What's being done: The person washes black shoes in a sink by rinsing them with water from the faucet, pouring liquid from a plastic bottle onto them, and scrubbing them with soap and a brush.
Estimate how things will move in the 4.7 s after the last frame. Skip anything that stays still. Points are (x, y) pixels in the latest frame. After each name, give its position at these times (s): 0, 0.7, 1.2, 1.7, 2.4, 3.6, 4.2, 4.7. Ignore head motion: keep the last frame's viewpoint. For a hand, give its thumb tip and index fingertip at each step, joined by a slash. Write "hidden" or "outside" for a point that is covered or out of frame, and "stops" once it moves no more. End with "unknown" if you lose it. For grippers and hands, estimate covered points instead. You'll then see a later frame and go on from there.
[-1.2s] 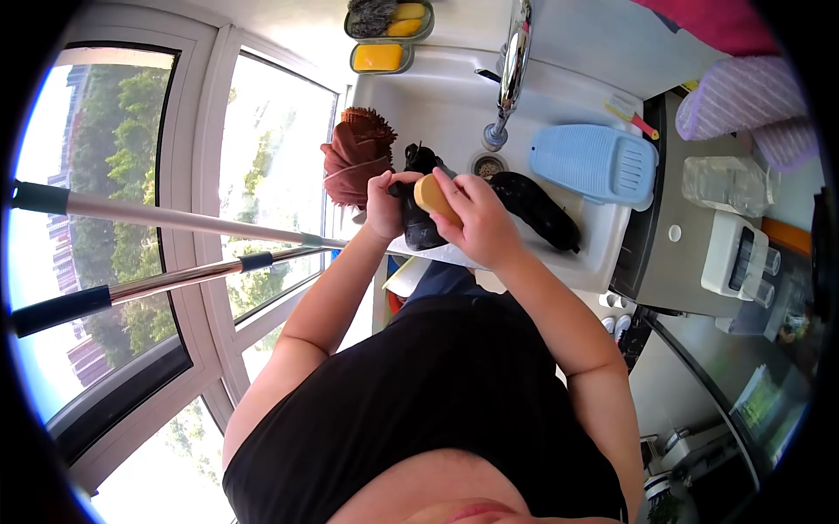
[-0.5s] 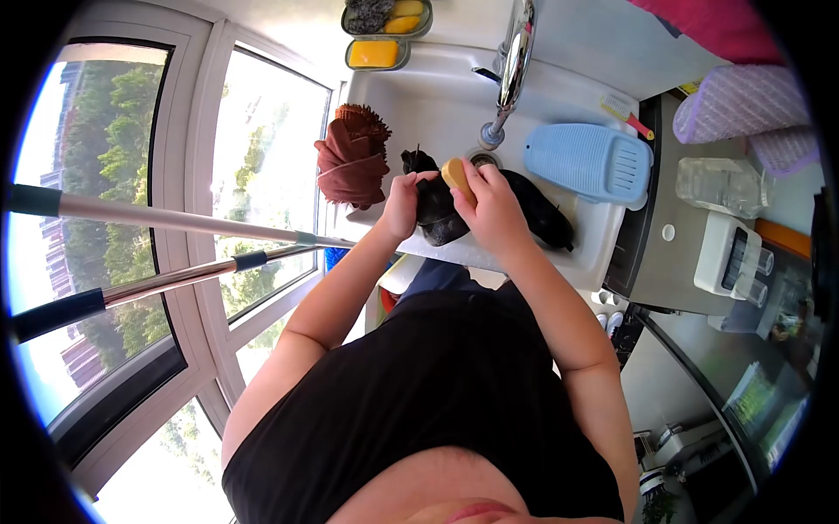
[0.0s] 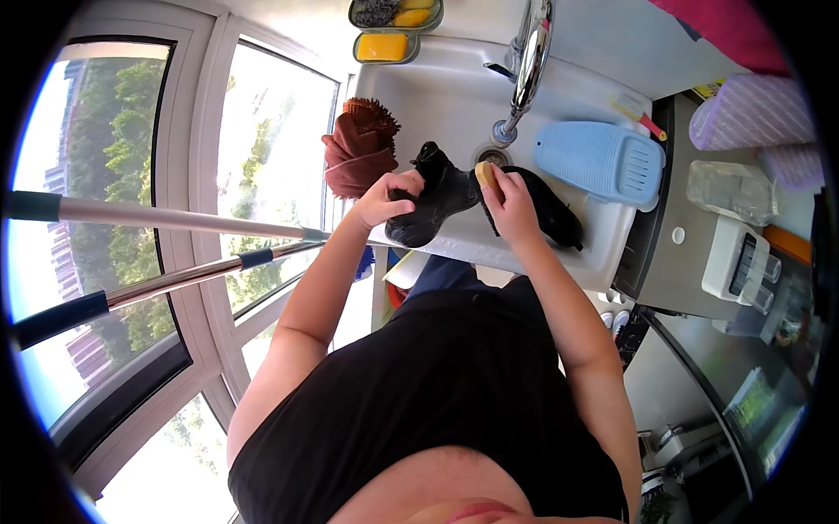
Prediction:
black shoe: (434, 196) (425, 187) (484, 175) (476, 178) (458, 180) (472, 180) (461, 184) (452, 159)
wooden scrub brush: (488, 187) (484, 187) (461, 167) (451, 176) (486, 166) (477, 168) (452, 182) (590, 92)
left hand: (407, 195)/(414, 197) (429, 184)/(414, 177) (452, 200)/(456, 177) (449, 207)/(458, 188) (440, 203)/(443, 187) (450, 209)/(459, 195) (444, 207)/(460, 188) (434, 181)/(432, 176)
right hand: (482, 185)/(490, 164) (484, 179)/(493, 165) (466, 175)/(478, 145) (458, 184)/(474, 152) (487, 177)/(502, 149) (467, 185)/(481, 155) (461, 191)/(473, 157) (599, 105)/(615, 92)

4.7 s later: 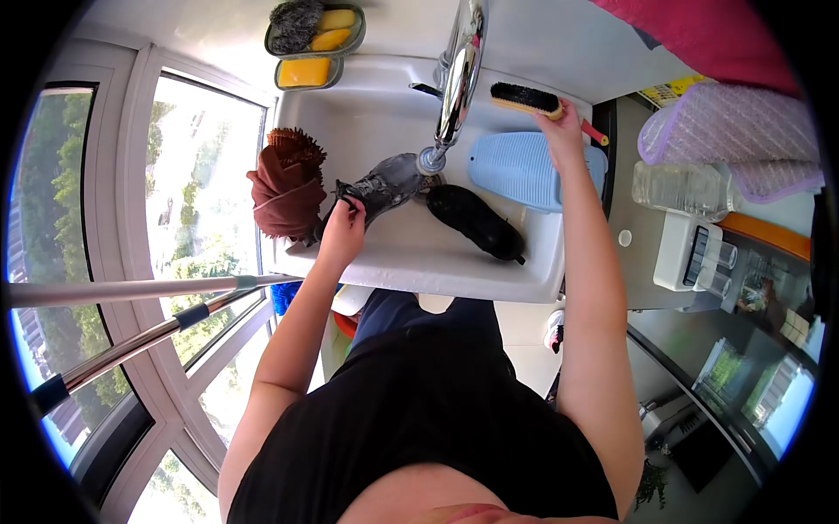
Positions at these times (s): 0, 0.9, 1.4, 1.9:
black shoe: (380, 187) (411, 183) (413, 182) (410, 173)
left hand: (363, 213)/(361, 207) (387, 177)/(383, 167) stops
right hand: (535, 115)/(552, 99) (416, 101)/(413, 83) (455, 150)/(470, 131) (423, 160)/(410, 168)

